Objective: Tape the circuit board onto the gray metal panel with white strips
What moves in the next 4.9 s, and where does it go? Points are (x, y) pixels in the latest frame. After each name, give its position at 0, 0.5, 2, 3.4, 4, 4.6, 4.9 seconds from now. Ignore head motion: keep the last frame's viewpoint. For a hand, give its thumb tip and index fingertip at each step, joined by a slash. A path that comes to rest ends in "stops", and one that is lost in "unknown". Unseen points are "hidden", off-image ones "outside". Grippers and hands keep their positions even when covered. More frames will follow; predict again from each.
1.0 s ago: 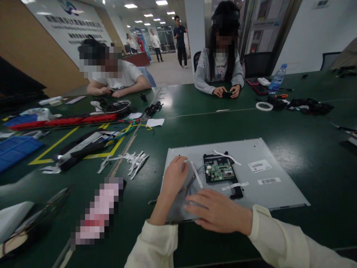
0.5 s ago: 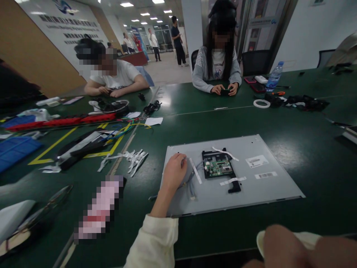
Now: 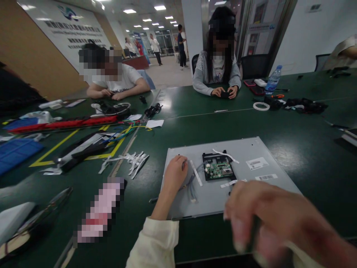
gray metal panel: (221, 174) (221, 173) (265, 156) stops

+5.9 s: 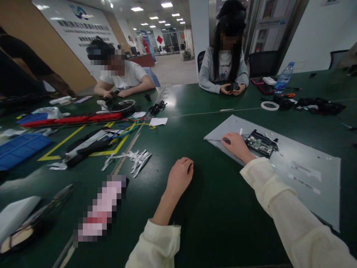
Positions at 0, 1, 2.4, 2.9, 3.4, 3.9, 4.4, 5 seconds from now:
gray metal panel: (274, 159) (274, 159) (274, 159) (274, 159) (274, 159) (274, 160) (307, 155) (319, 156)
right hand: (223, 141)/(222, 141) (230, 142)/(226, 141) (225, 141)/(222, 139) (224, 142)/(219, 138) (238, 157)/(233, 147) (256, 171)/(254, 156) (272, 156)/(276, 146) (284, 152)/(292, 143)

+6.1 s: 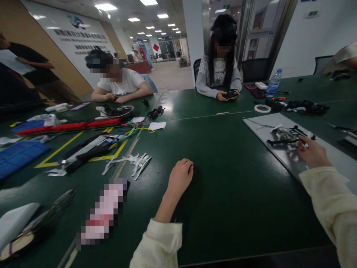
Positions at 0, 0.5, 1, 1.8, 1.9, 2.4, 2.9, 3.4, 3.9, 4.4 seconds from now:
green circuit board in black bracket with cables: (289, 136) (290, 134) (296, 124) (226, 158) (224, 161) (222, 166) (221, 167) (216, 174) stops
white tape strip: (306, 133) (309, 134) (314, 120) (232, 143) (231, 144) (228, 148) (229, 148) (223, 154) (220, 155) (221, 157)
white tape strip: (275, 128) (273, 128) (275, 108) (202, 159) (200, 163) (198, 170) (199, 172) (200, 189) (199, 185) (199, 185)
left hand: (192, 166)/(195, 166) (192, 166)/(195, 166) (192, 166)/(195, 166) (192, 158)/(196, 160) (195, 160)/(198, 161) (199, 167)/(198, 164) (190, 156)/(190, 152) (211, 157)/(207, 153) (201, 158)/(205, 157) (202, 158)/(203, 157)
right hand: (298, 138)/(309, 139) (293, 138)/(304, 137) (304, 128)/(306, 126) (234, 157)/(231, 152) (232, 159)/(230, 154) (230, 163)/(227, 157) (229, 163)/(226, 158) (224, 170)/(219, 163) (234, 159)/(231, 151) (295, 142)/(296, 151)

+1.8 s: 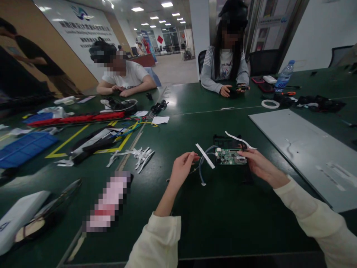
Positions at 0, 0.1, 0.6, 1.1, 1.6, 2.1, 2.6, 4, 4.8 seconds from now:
green circuit board in black bracket with cables: (230, 155) (227, 157) (224, 163) (225, 163) (221, 170) (218, 169) (218, 168) (216, 167) (221, 168)
white tape strip: (289, 148) (289, 148) (289, 148) (289, 148) (289, 148) (289, 148) (298, 148) (199, 179) (205, 179)
white tape strip: (238, 139) (237, 140) (233, 144) (234, 145) (227, 151) (223, 151) stops
white tape strip: (205, 156) (203, 159) (200, 166) (202, 168) (202, 185) (201, 181) (201, 181) hidden hidden
left hand: (195, 154)/(198, 155) (197, 155)/(200, 156) (201, 163)/(200, 160) (193, 151)/(193, 148) (214, 153)/(210, 149) (204, 154)/(208, 153) (204, 154)/(206, 153) (216, 159)/(219, 152) (222, 180)/(221, 158)
right hand: (238, 153)/(236, 149) (236, 155)/(234, 151) (233, 160)/(231, 154) (233, 160)/(229, 155) (227, 167)/(222, 159) (239, 156)/(235, 147) (304, 140)/(305, 149) (210, 176)/(214, 182) (282, 144)/(288, 142)

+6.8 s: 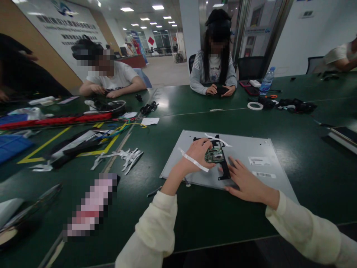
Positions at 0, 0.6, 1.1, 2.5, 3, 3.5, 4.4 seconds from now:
gray metal panel: (227, 164) (223, 163) (223, 164) (217, 163) stops
white tape strip: (194, 162) (200, 159) (170, 173) (167, 208) (170, 202) (187, 181) (205, 164)
white tape strip: (218, 139) (223, 146) (224, 146) (218, 147) (221, 145) stops
white tape strip: (180, 156) (187, 154) (193, 152) stops
left hand: (214, 165)/(213, 150) (218, 168)/(220, 153) (191, 167)/(190, 152) (183, 186)/(186, 174) (183, 182)/(190, 175) (203, 164)/(208, 156) (217, 152)/(219, 146)
right hand: (228, 190)/(221, 172) (235, 195)/(230, 196) (254, 167)/(254, 156) (222, 166)/(217, 162) (225, 162)/(221, 158) (225, 161)/(221, 157) (233, 151)/(230, 144)

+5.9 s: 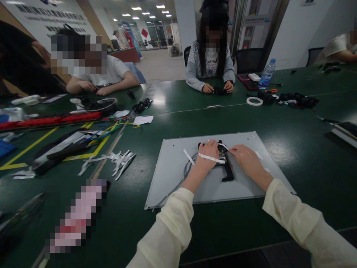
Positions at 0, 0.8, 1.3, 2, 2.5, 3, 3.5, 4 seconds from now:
white tape strip: (211, 159) (212, 158) (212, 157) (212, 157) (179, 162) (181, 174) (184, 175) (186, 176)
white tape strip: (189, 157) (189, 157) (189, 157) (189, 157) (189, 157) (192, 164) (193, 164) hidden
left hand: (217, 149)/(219, 145) (217, 149)/(218, 145) (217, 149)/(218, 145) (216, 149)/(218, 146) (193, 151)/(193, 143) (192, 163)/(190, 151) (196, 168)/(192, 151) (200, 160)/(194, 145)
right hand: (233, 154)/(229, 153) (230, 156)/(223, 147) (231, 156)/(223, 147) (234, 166)/(230, 153) (237, 162)/(233, 151) (231, 171)/(222, 159) (225, 186)/(215, 172) (231, 172)/(223, 164)

